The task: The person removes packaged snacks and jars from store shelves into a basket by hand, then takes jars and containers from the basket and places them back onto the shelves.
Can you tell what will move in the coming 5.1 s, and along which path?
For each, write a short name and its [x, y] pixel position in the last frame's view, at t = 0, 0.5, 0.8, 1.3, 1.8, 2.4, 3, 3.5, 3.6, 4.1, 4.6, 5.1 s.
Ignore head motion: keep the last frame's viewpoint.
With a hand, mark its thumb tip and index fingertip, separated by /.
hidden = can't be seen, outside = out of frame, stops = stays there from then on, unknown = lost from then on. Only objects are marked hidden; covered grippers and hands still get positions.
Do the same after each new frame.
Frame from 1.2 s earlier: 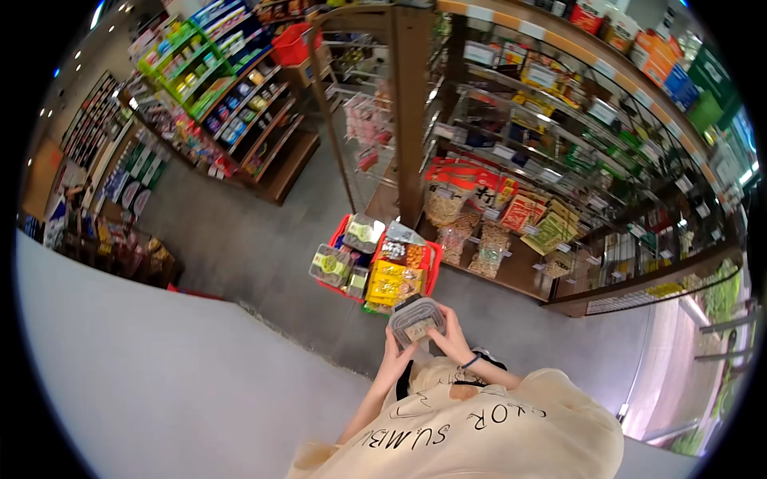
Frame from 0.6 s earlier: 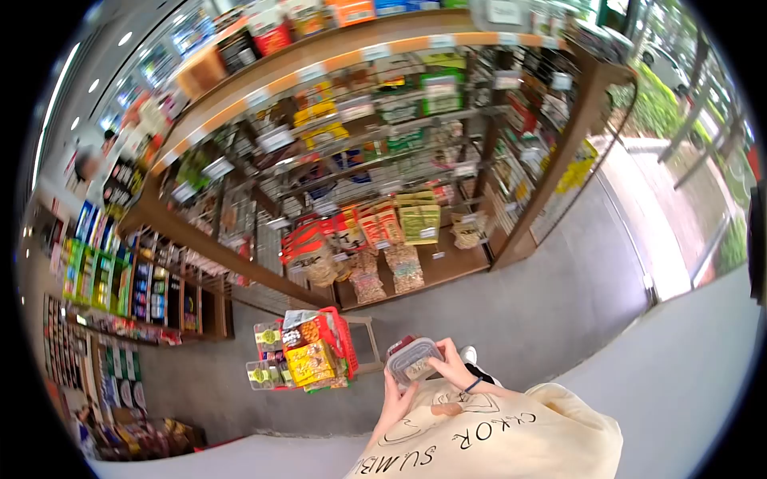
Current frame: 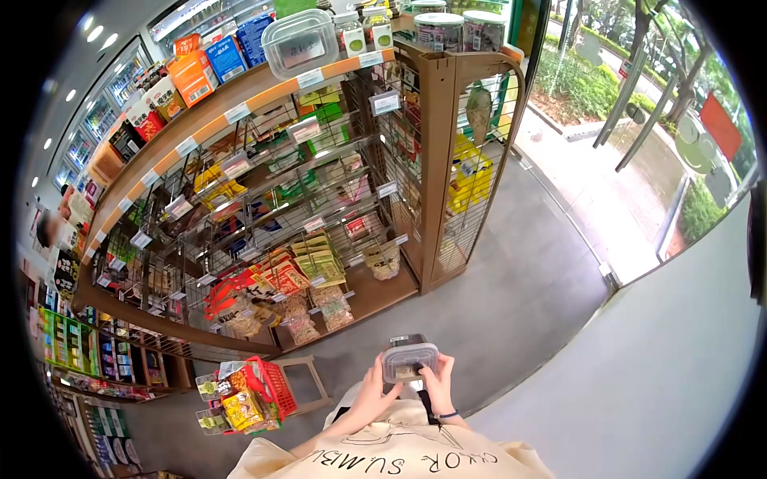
clear lidded plastic container with white label: [410, 359] [374, 268] [260, 185] [177, 94] [203, 67] [220, 78] [218, 81] [230, 73] [232, 73] [231, 73] [225, 76] [223, 78]
left hand: [403, 385]/[381, 354] [351, 312]/[325, 264] [240, 244]/[208, 196] [169, 137]/[147, 105] [204, 86]/[181, 77] [214, 92]/[206, 81] [208, 98]/[207, 86] [216, 91]/[214, 87] [220, 94]/[214, 81] [208, 92]/[215, 78] [200, 102]/[210, 87] [192, 96]/[204, 85]
right hand: [423, 370]/[435, 356] [378, 307]/[418, 276] [279, 240]/[323, 184] [198, 126]/[220, 62] [203, 80]/[229, 41] [226, 72]/[242, 60] [231, 64]/[227, 39] [251, 51]/[241, 35] [253, 52]/[243, 34] [262, 36]/[245, 30] [245, 42]/[237, 37] [242, 40]/[237, 38]

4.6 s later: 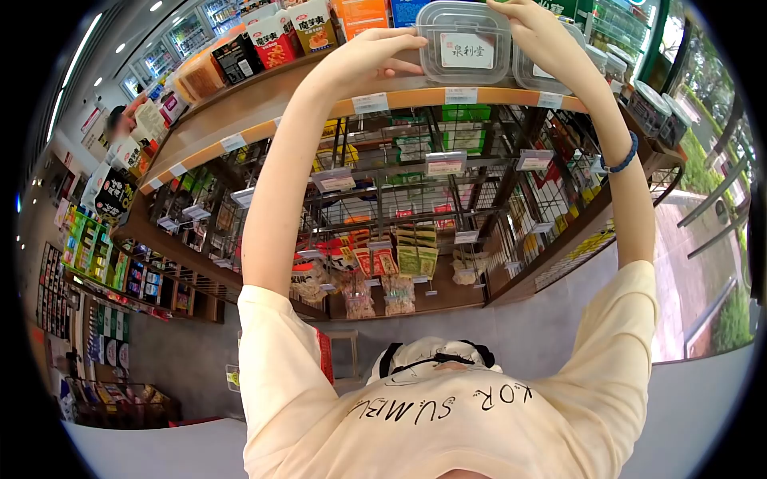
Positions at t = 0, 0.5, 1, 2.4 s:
left hand: [413, 57]/[428, 43] [421, 46]/[422, 36] [443, 70]/[436, 46] [406, 367]/[407, 365]
right hand: [515, 23]/[493, 5] [515, 19]/[495, 7] [514, 16]/[497, 6] [410, 378]/[404, 373]

